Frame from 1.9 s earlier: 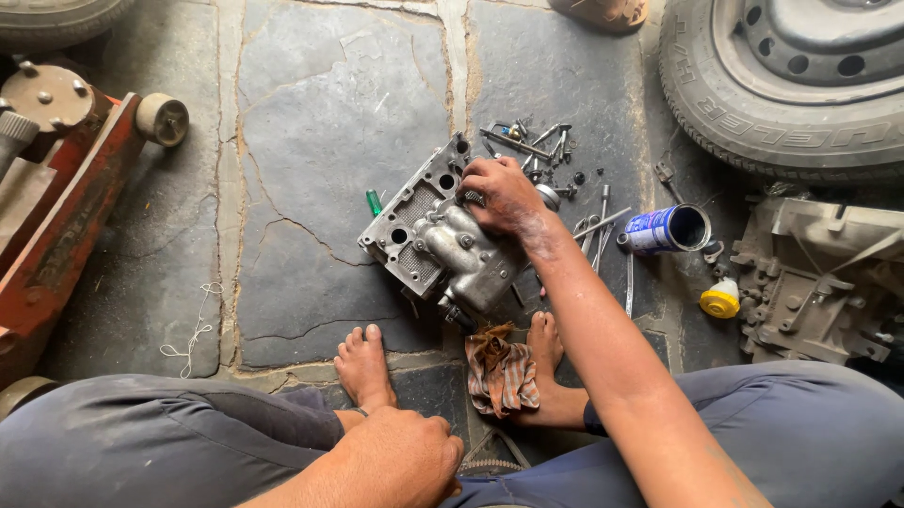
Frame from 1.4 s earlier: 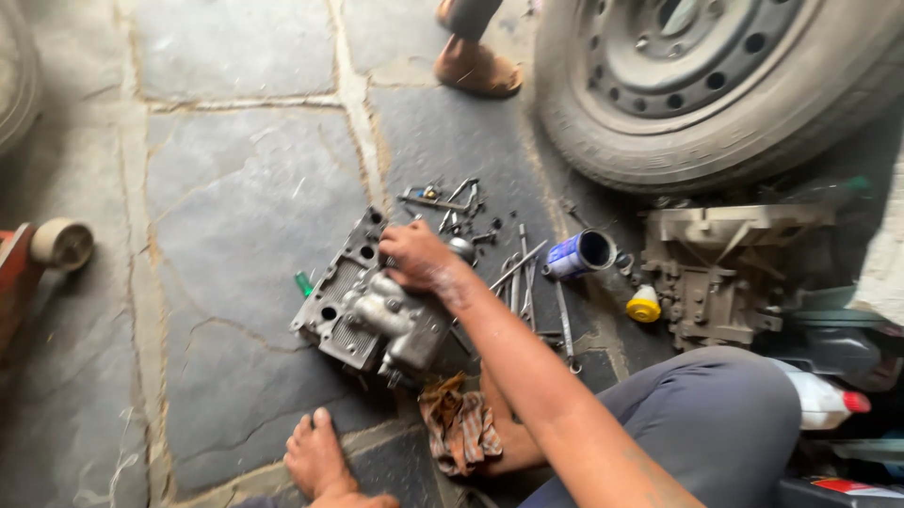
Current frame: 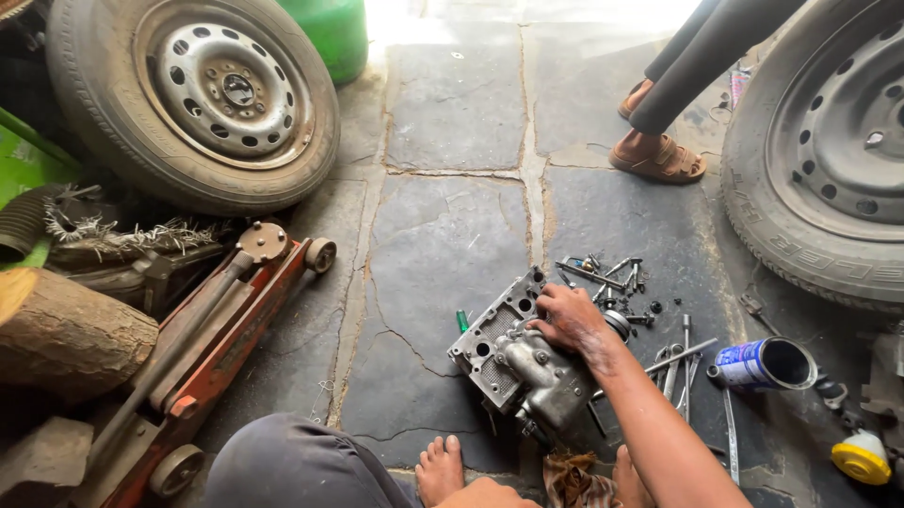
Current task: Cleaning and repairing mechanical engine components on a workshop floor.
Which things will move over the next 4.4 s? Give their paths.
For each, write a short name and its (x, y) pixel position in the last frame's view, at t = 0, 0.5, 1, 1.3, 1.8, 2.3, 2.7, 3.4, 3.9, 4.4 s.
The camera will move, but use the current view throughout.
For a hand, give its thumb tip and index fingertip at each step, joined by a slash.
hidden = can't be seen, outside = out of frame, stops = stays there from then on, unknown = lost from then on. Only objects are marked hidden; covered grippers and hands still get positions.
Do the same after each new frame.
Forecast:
right hand: (532, 326)/(539, 308) (535, 325)/(539, 310) (544, 330)/(540, 313) (531, 322)/(537, 309) (527, 317)/(535, 304) (534, 310)/(523, 302) (541, 316)/(541, 298) (537, 385)/(534, 360) (546, 349)/(539, 334) (534, 348)/(531, 338)

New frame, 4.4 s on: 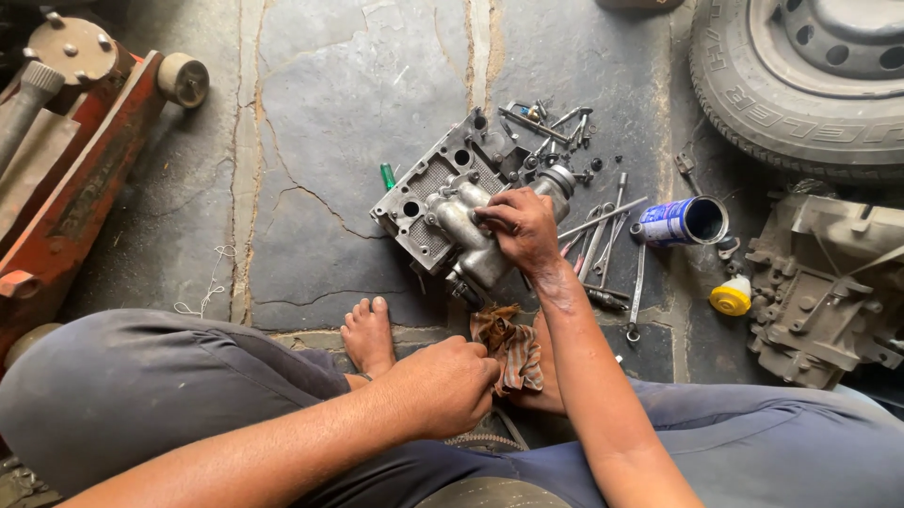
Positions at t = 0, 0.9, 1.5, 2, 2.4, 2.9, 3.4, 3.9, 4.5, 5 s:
left hand: (486, 393)/(477, 388) (485, 392)/(476, 383) (436, 406)/(416, 402) (445, 424)/(422, 412) (448, 439)/(437, 430) (443, 436)/(434, 425) (439, 440)/(436, 427) (436, 435)/(434, 421) stops

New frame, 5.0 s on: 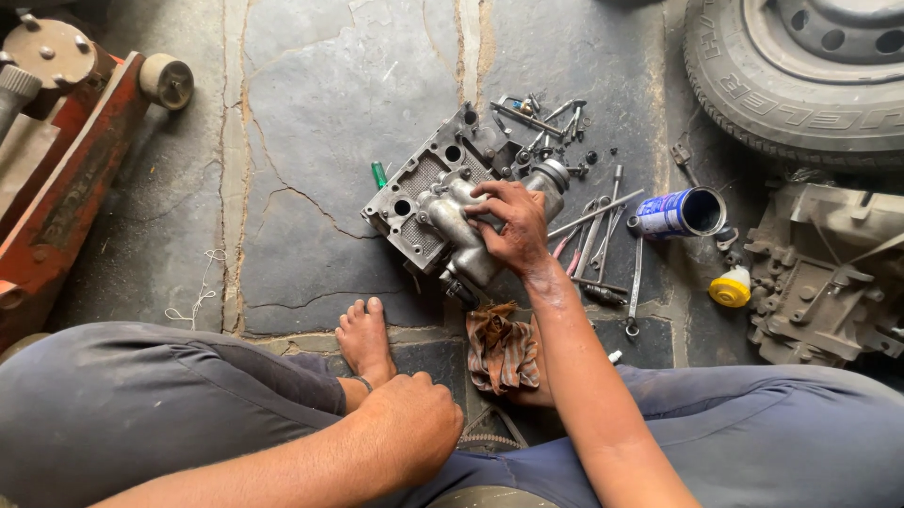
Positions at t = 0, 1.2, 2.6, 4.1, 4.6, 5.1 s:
silver aluminium intake manifold: (469, 234) (469, 234) (469, 234) (493, 236) (483, 231) (479, 233)
left hand: (430, 445)/(427, 432) (429, 445)/(427, 431) (434, 432)/(415, 410) (484, 289)/(449, 267) stops
right hand: (472, 225)/(469, 214) (461, 227)/(475, 212) (467, 233)/(478, 209) (530, 230)/(556, 206) (483, 221)/(493, 194) (470, 225)/(480, 185)

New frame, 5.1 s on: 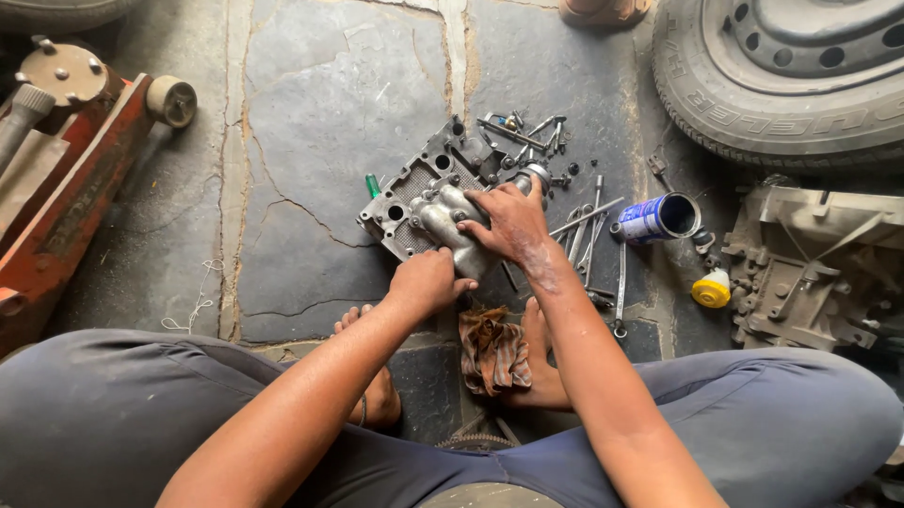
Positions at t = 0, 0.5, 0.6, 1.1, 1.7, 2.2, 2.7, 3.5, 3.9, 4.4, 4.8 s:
left hand: (476, 287)/(442, 270) (476, 287)/(442, 268) (477, 287)/(442, 268) (475, 286)/(440, 267) (387, 232)/(399, 224) (414, 225)/(417, 208) (415, 230)/(418, 212) (419, 228)/(417, 213) (420, 231)/(424, 215) (422, 228)/(416, 215) (426, 233)/(426, 217)
right hand: (461, 226)/(469, 188) (463, 227)/(458, 219) (462, 224)/(463, 219) (462, 218)/(463, 218) (463, 218)/(475, 185) (461, 219)/(473, 184) (461, 218)/(473, 182) (460, 221)/(471, 186) stops

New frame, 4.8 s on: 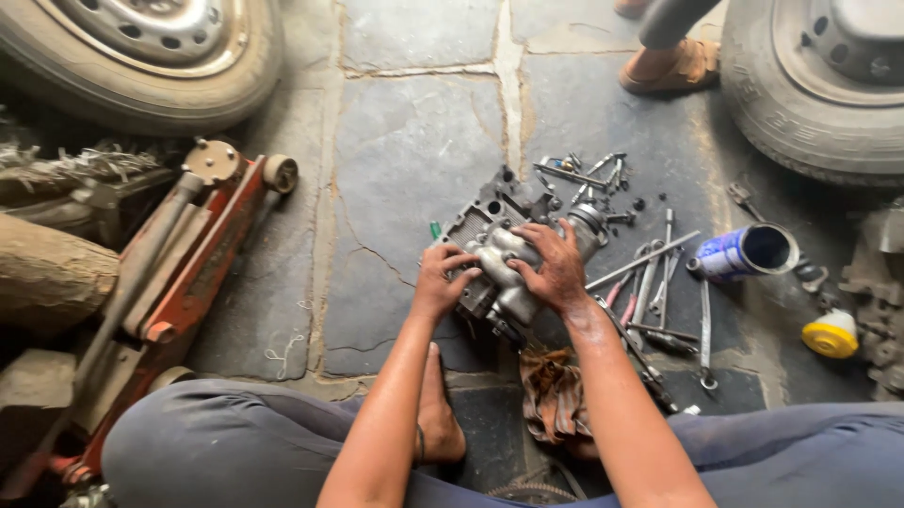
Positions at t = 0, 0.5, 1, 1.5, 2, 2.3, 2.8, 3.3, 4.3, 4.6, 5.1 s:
left hand: (476, 273)/(475, 258) (471, 271)/(474, 258) (457, 261)/(450, 234) (470, 264)/(450, 231) (470, 266)/(455, 246) (473, 270)/(468, 245) (472, 268)/(462, 248) (470, 269)/(465, 248) (472, 265)/(467, 254) (467, 265)/(469, 254) (475, 267)/(470, 256)
right hand: (510, 264)/(515, 231) (509, 264)/(517, 231) (507, 260)/(514, 229) (505, 259)/(510, 228) (503, 259)/(508, 231) (503, 260)/(508, 234) (504, 259)/(509, 235) (504, 259)/(509, 236) (505, 262)/(508, 237) (527, 241)/(534, 219) (504, 261)/(504, 255)

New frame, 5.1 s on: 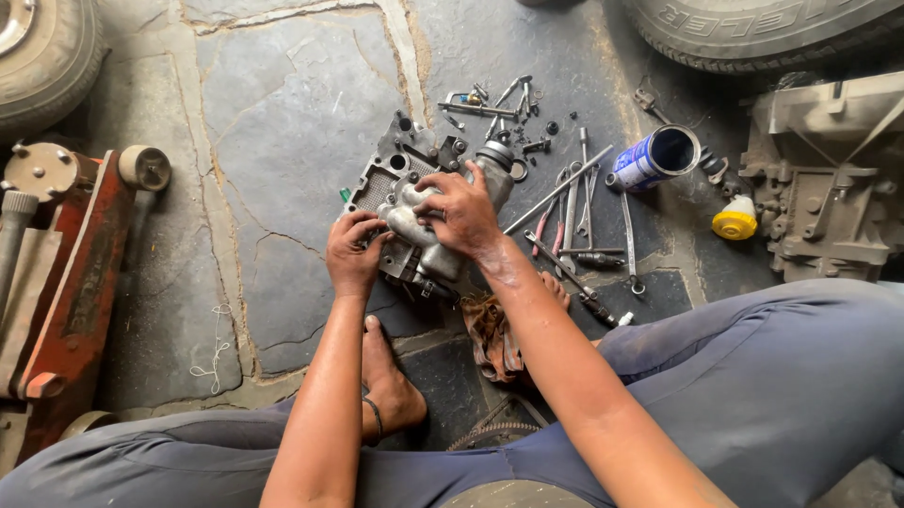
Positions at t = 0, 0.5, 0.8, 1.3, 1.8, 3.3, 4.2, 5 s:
right hand: (419, 221)/(418, 215) (426, 217)/(426, 196) (430, 217)/(431, 210) (417, 169)/(421, 164) (417, 179)/(438, 187) (411, 188)/(436, 181) (413, 180)/(433, 179) (431, 169)/(440, 153)

